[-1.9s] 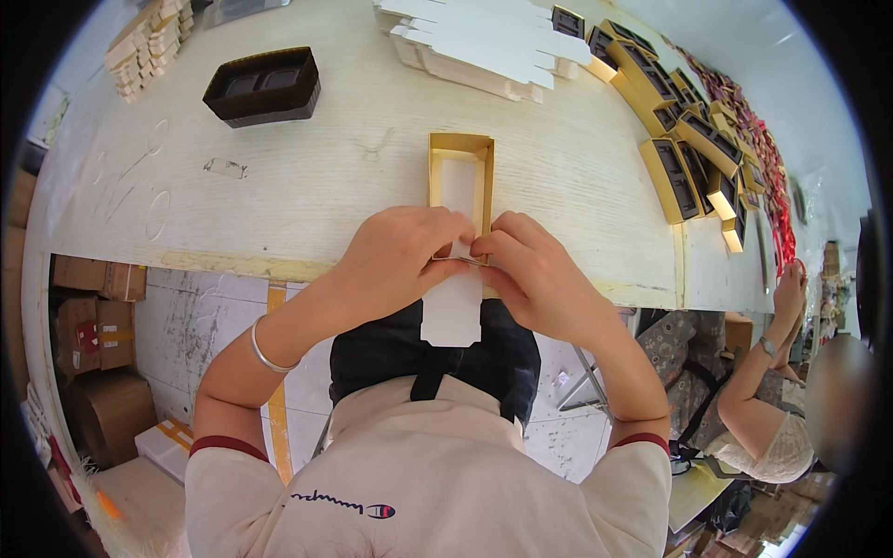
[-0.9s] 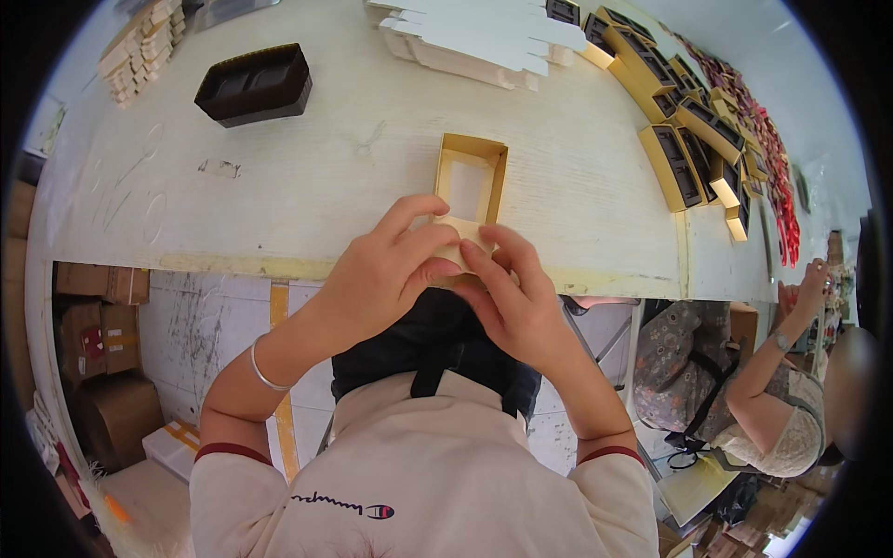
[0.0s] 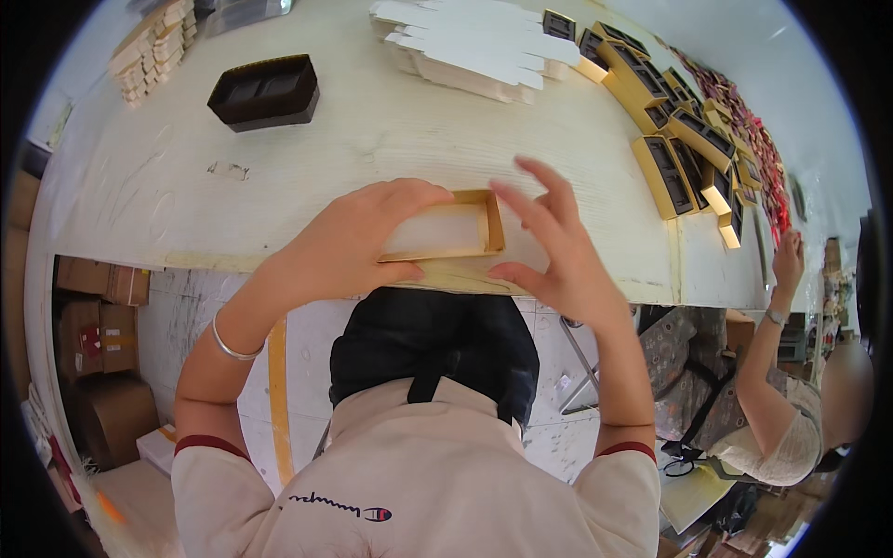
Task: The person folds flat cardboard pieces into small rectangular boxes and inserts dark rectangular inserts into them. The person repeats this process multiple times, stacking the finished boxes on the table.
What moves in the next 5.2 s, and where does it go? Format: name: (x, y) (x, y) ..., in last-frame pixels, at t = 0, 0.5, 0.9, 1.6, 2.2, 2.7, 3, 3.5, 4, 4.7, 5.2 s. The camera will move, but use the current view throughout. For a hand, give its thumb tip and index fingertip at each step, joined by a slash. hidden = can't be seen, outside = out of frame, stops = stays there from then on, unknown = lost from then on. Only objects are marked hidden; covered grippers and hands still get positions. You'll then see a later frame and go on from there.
gold cardboard box: (437, 227) (438, 231) (439, 222) (437, 228) (457, 247) (441, 243) (430, 238) (423, 239) (516, 201) (689, 129) (689, 129)
dark plastic insert: (264, 89) (264, 89) (265, 91) (510, 217) (460, 234) (445, 235) (436, 231) (425, 233) (523, 193) (684, 129) (684, 129)
gold cardboard box: (474, 36) (474, 36) (474, 36) (474, 36) (474, 36) (474, 36) (474, 36) (474, 36) (474, 36) (477, 32) (472, 231)
left hand: (421, 277)/(444, 204) (417, 268)/(416, 193) (427, 264)/(406, 172) (415, 264)/(403, 168) (416, 260)/(446, 175) (437, 305)/(467, 182) (438, 288)/(456, 181) (429, 292)/(450, 216) (401, 402)/(434, 282) unknown
right hand: (503, 260)/(493, 184) (489, 276)/(461, 198) (309, 104)/(315, 90) (564, 175)/(561, 202) (509, 290)/(496, 251) (502, 275)/(478, 254) (471, 312)/(467, 257) (444, 299)/(459, 246) (530, 258)/(559, 213) (492, 81)/(496, 62) (510, 316)/(511, 302)

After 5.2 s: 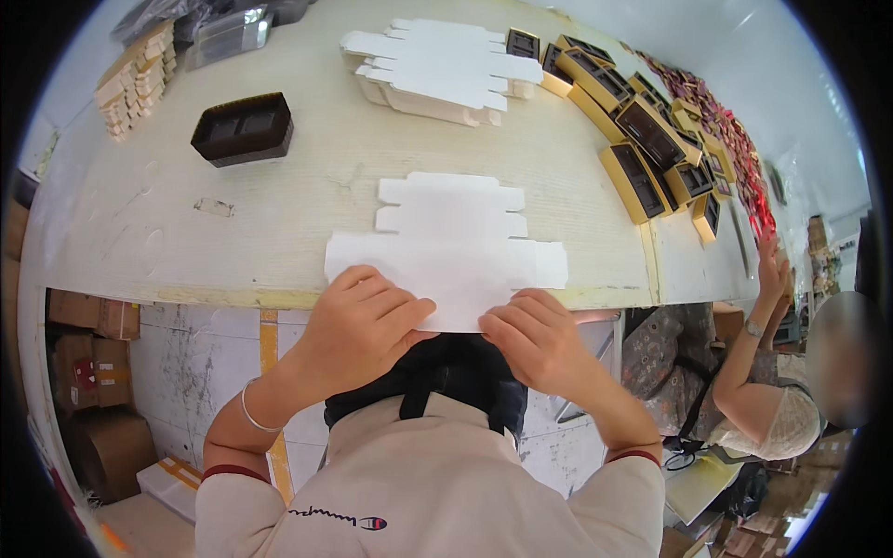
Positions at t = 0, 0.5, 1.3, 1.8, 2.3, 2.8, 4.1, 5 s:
gold cardboard box: (448, 255) (454, 256) (415, 290) (421, 263) (424, 254) (423, 243) (448, 238) (442, 221)
left hand: (428, 324)/(429, 294) (427, 327)/(426, 307) (390, 254)/(402, 244) (411, 224)/(415, 226) (411, 264)/(412, 231) (403, 281)/(405, 256) (443, 306)/(438, 278) (443, 287)/(449, 273)
right hand: (491, 332)/(490, 319) (474, 329)/(477, 305) (492, 343)/(473, 298) (459, 317)/(452, 297) (438, 283)/(437, 262) (417, 258)/(422, 255) (446, 301)/(459, 290) (476, 320)/(457, 284)

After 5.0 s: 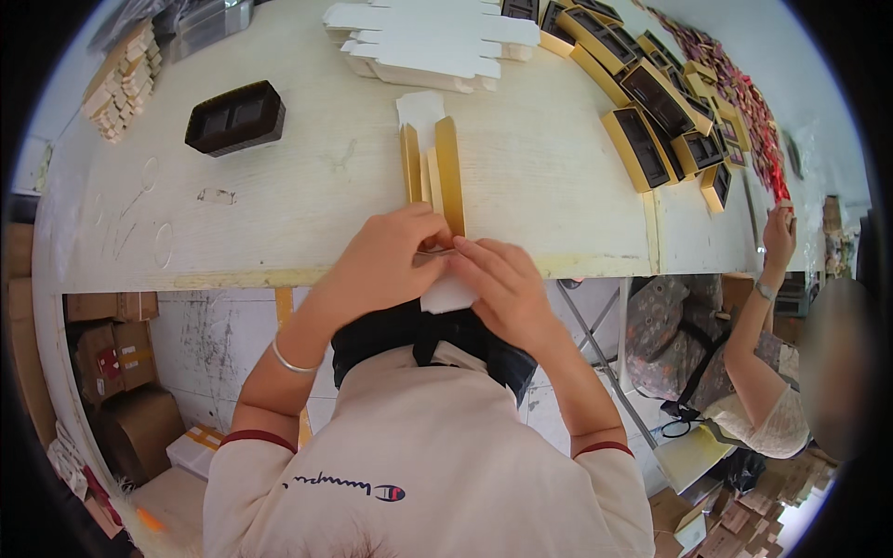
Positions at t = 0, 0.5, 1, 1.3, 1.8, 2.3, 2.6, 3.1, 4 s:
gold cardboard box: (434, 193) (436, 185) (439, 171) (446, 183) (456, 182) (453, 222) (441, 234) (442, 226) (439, 211)
left hand: (438, 257)/(444, 243) (438, 251)/(431, 215) (441, 244)/(443, 198) (434, 248)/(434, 232) (458, 272)/(436, 247) (442, 257)/(444, 202) (406, 246)/(437, 182) (415, 296)/(417, 275) (441, 278)/(452, 245)
right hand: (472, 286)/(450, 255) (461, 247)/(462, 218) (450, 250)/(448, 225) (453, 252)/(448, 235) (454, 268)/(452, 249) (503, 257)/(507, 244) (506, 272)/(503, 232) (488, 294)/(471, 268) (469, 276)/(469, 261)

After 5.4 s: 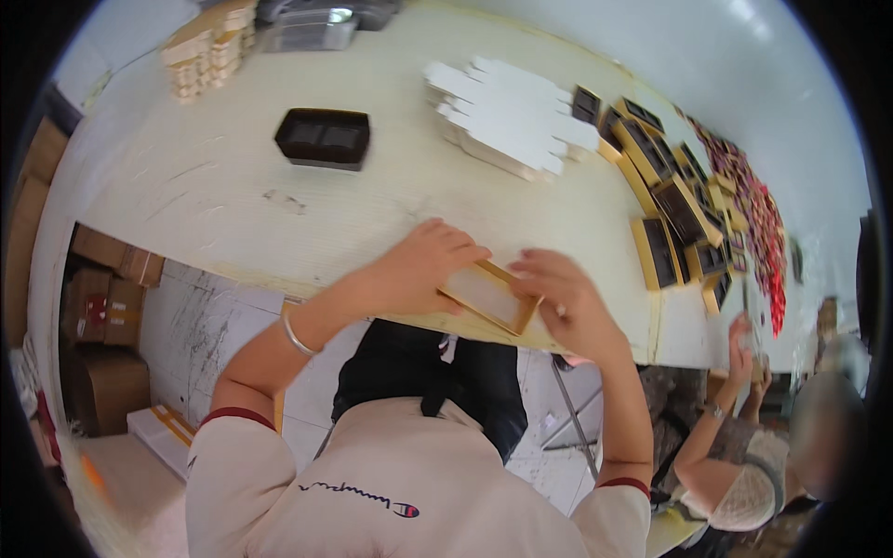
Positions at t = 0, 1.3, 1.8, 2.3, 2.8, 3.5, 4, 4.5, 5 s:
gold cardboard box: (487, 292) (515, 314) (485, 287) (472, 275) (465, 282) (679, 160) stops
dark plastic insert: (322, 135) (527, 299) (511, 280) (497, 270) (493, 275) hidden hidden hidden hidden
left hand: (449, 310)/(485, 257) (480, 319)/(509, 253) (473, 315)/(512, 245) (483, 307)/(504, 237) (470, 312)/(497, 252) unknown
right hand: (541, 303)/(518, 287) (559, 273)/(562, 293) (532, 328)/(526, 300) (508, 315)/(511, 283) (495, 323)/(505, 282) (553, 187)/(565, 144) (529, 161)/(531, 147) (546, 159)/(549, 159) (528, 165)/(533, 149)

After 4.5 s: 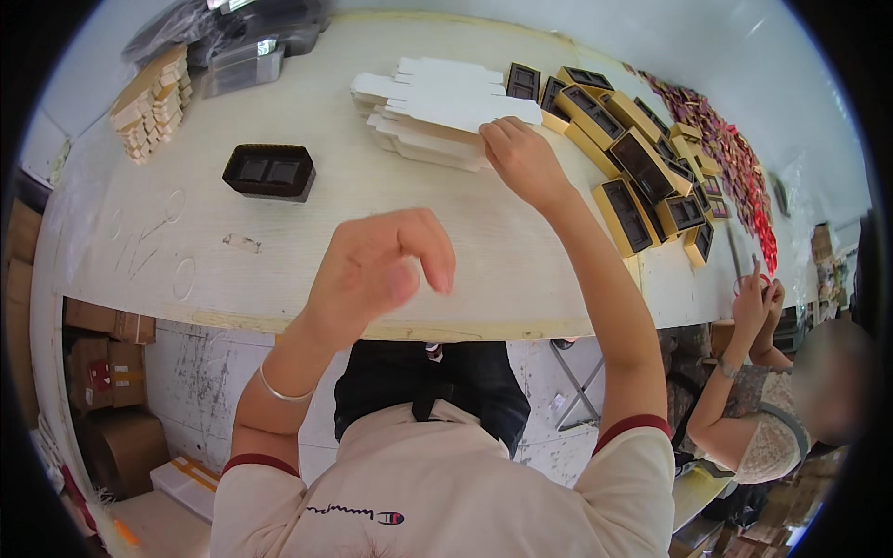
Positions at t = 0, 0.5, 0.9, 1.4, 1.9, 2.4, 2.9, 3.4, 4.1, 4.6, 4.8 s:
gold cardboard box: (446, 96) (446, 108) (447, 108) (450, 88) (456, 297) (461, 289) (452, 297) (460, 293) (451, 290) (470, 270) (473, 291)
left hand: (410, 277)/(432, 293) (418, 235)/(429, 265) (421, 239)/(431, 266) (435, 252)/(432, 247) (433, 348)/(438, 325) (439, 334)/(443, 323) (418, 299)/(431, 279) (437, 269)/(450, 270) (439, 318)/(439, 299) (465, 313)/(456, 292) (440, 342)/(459, 305)
right hand: (491, 147)/(494, 146) (474, 157)/(478, 139) (471, 156)/(476, 145) (483, 139)/(481, 124) (495, 347)/(492, 334) (485, 334)/(481, 320) (462, 350)/(457, 312) (479, 325)/(479, 312) (464, 316)/(464, 309) (480, 324)/(475, 291) (485, 341)/(484, 314)

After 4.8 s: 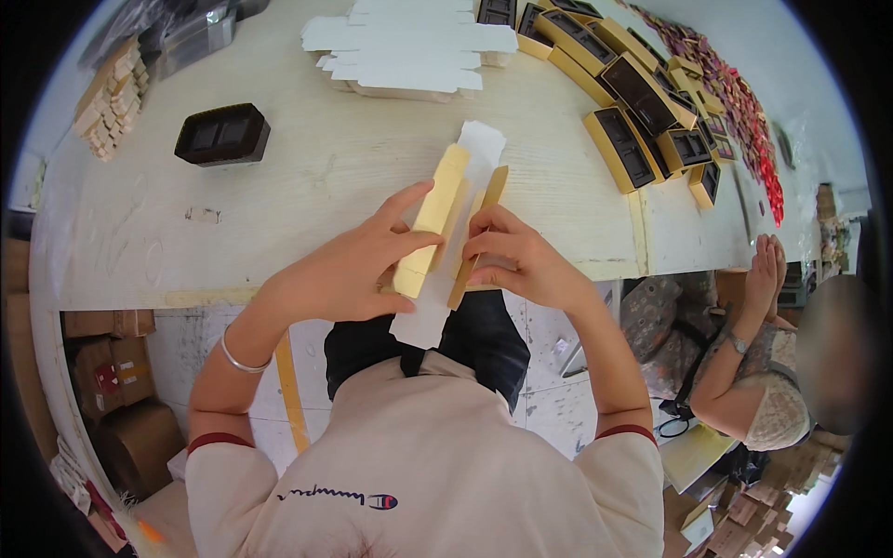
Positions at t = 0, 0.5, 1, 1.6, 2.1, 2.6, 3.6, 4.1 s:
gold cardboard box: (449, 234) (450, 223) (440, 209) (437, 201) (456, 207) (439, 233) (428, 208) (432, 214)
left hand: (416, 295)/(435, 252) (439, 289)/(438, 268) (440, 272)/(433, 265) (433, 254)/(435, 237) (406, 261)/(407, 250) (399, 249)/(401, 242) (430, 271)/(427, 258) (435, 274)/(432, 253)
right hand: (467, 291)/(464, 260) (455, 288)/(462, 275) (468, 298)/(452, 272) (454, 271)/(449, 242) (470, 265)/(466, 245) (499, 272)/(476, 234) (452, 271)/(448, 252) (460, 289)/(448, 267)

